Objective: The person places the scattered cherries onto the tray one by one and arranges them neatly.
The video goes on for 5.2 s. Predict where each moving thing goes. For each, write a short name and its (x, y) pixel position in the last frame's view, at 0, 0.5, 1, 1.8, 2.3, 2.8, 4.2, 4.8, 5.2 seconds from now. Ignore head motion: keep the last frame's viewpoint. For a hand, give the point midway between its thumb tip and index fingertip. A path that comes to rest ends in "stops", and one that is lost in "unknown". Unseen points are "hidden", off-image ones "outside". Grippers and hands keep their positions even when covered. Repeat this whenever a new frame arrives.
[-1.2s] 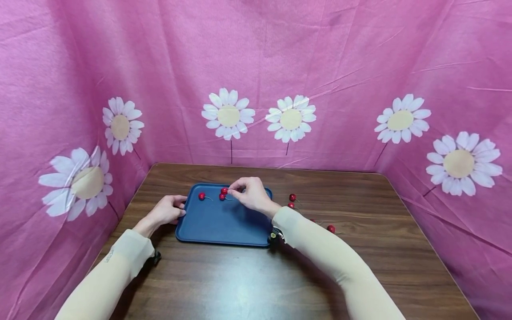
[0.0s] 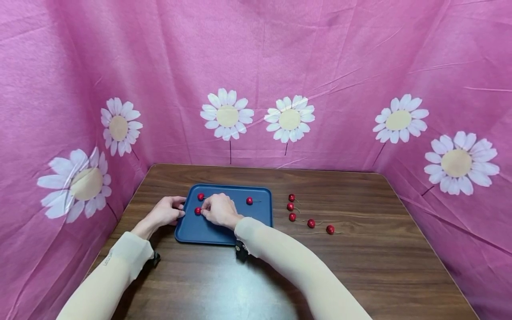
right hand: (204, 213) (203, 213) (204, 212) (217, 204) (253, 201) (290, 203) (344, 228) (340, 232) (338, 230)

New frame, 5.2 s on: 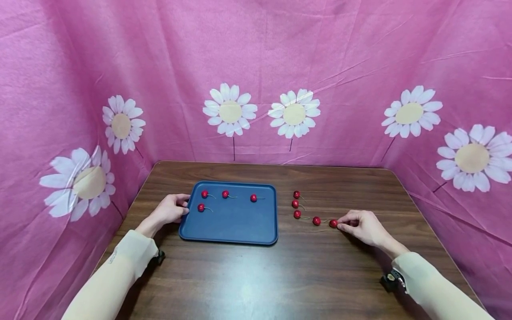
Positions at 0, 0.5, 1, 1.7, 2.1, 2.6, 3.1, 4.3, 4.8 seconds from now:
red cherry: (333, 223) (332, 223) (327, 213) (305, 207) (283, 204) (258, 201) (240, 201) (223, 209) (223, 209)
right hand: (345, 228) (344, 227) (339, 217) (315, 210) (294, 206) (267, 203) (248, 204) (230, 211) (230, 211)

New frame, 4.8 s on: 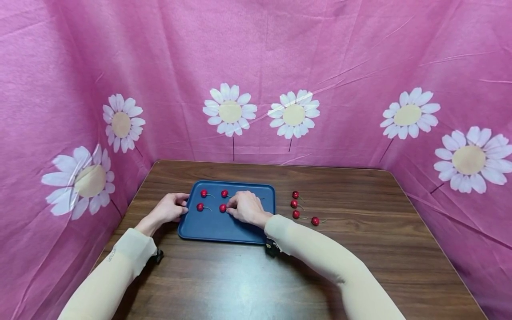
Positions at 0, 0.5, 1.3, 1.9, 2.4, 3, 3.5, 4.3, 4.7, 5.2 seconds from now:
red cherry: (315, 220) (315, 220) (315, 220) (315, 220) (315, 220) (315, 221) (312, 222) (309, 224) (310, 222) (301, 216)
right hand: (229, 211) (233, 208) (279, 198) (317, 202) (331, 219) (325, 226) (323, 226) (319, 229) (318, 228) (307, 221)

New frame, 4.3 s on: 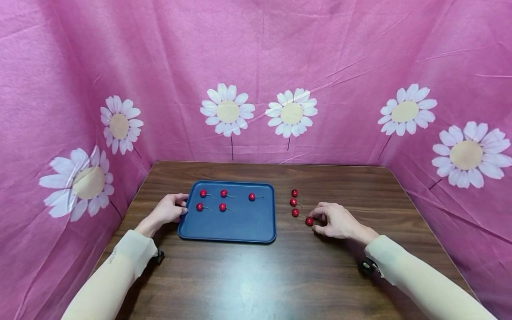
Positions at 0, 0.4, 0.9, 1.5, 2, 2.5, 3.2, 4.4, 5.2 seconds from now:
red cherry: (309, 221) (310, 219) (301, 214) (279, 206) (261, 208) (252, 210) stops
right hand: (318, 226) (317, 225) (307, 218) (284, 211) (266, 213) (257, 214) (256, 213) (279, 205) (306, 217)

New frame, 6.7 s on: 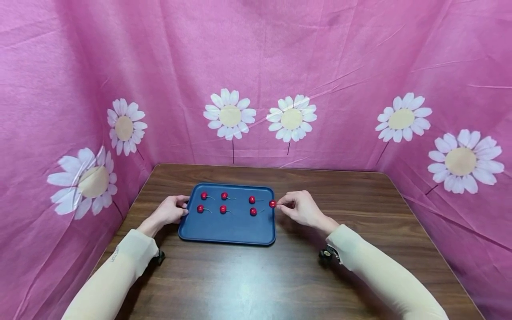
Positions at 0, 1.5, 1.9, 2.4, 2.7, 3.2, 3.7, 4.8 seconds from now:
red cherry: (273, 204) (198, 225) stops
right hand: (283, 209) (205, 229) (204, 230) (203, 230) (204, 229) (216, 220) (251, 209) (299, 209)

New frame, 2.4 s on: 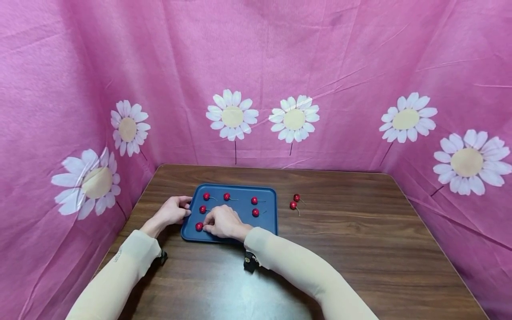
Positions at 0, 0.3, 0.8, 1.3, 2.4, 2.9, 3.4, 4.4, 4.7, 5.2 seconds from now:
red cherry: (293, 205) (293, 205) (293, 205) (293, 205) (293, 205) (292, 205) (289, 201) (255, 208) (237, 218) (227, 230)
right hand: (206, 231) (206, 230) (219, 220) (253, 210) (302, 210) (302, 209) (299, 205) (264, 212) (245, 222) (233, 232)

